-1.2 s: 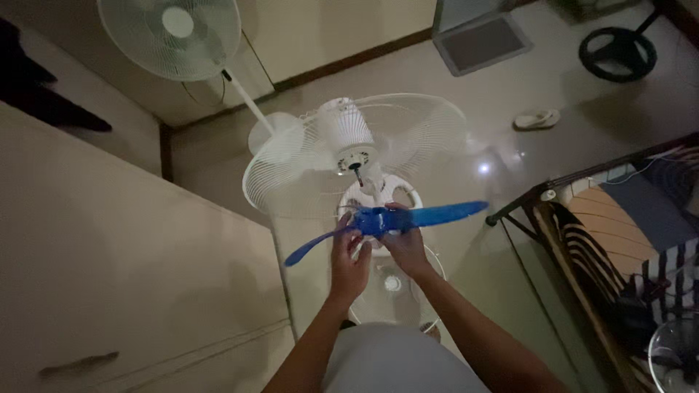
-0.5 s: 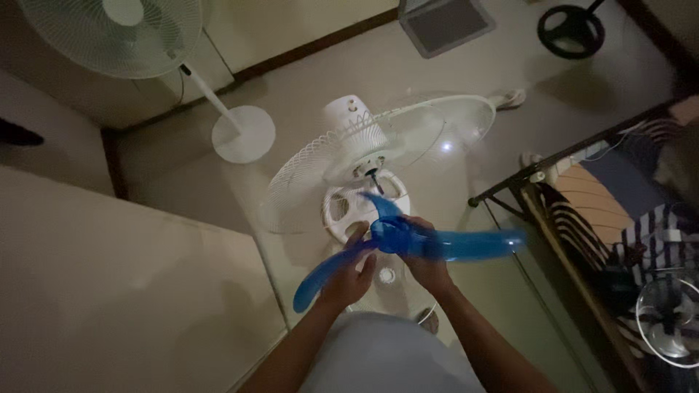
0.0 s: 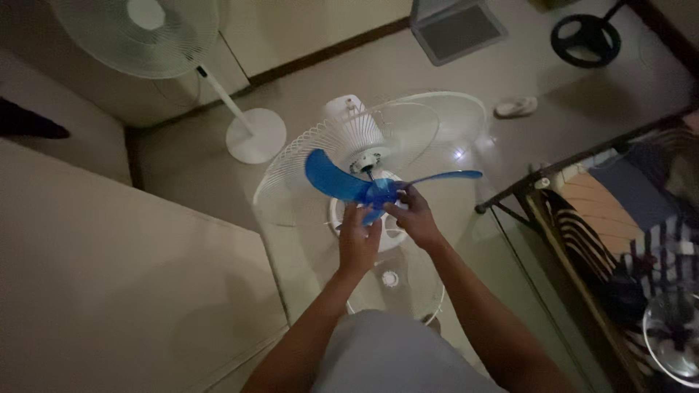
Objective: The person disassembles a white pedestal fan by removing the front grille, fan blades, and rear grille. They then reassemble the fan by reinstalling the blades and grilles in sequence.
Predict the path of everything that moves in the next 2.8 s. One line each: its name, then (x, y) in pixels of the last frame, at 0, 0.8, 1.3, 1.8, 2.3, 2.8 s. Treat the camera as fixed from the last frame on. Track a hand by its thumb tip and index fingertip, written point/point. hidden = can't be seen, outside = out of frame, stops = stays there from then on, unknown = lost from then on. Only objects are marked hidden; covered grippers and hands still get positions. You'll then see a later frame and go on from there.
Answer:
blue three-blade fan propeller: (379, 193) (376, 192) (373, 186) (371, 184) (372, 177) (374, 179)
left hand: (379, 219)/(371, 210) (377, 225)/(370, 209) (361, 205)/(355, 207) (358, 197)/(356, 198) (365, 210)/(368, 212) (354, 195)/(364, 201)
right hand: (386, 206)/(392, 187) (384, 202)/(386, 183) (385, 196)/(382, 181) (389, 192)/(390, 182) (381, 198)/(386, 187) (381, 199)/(392, 172)

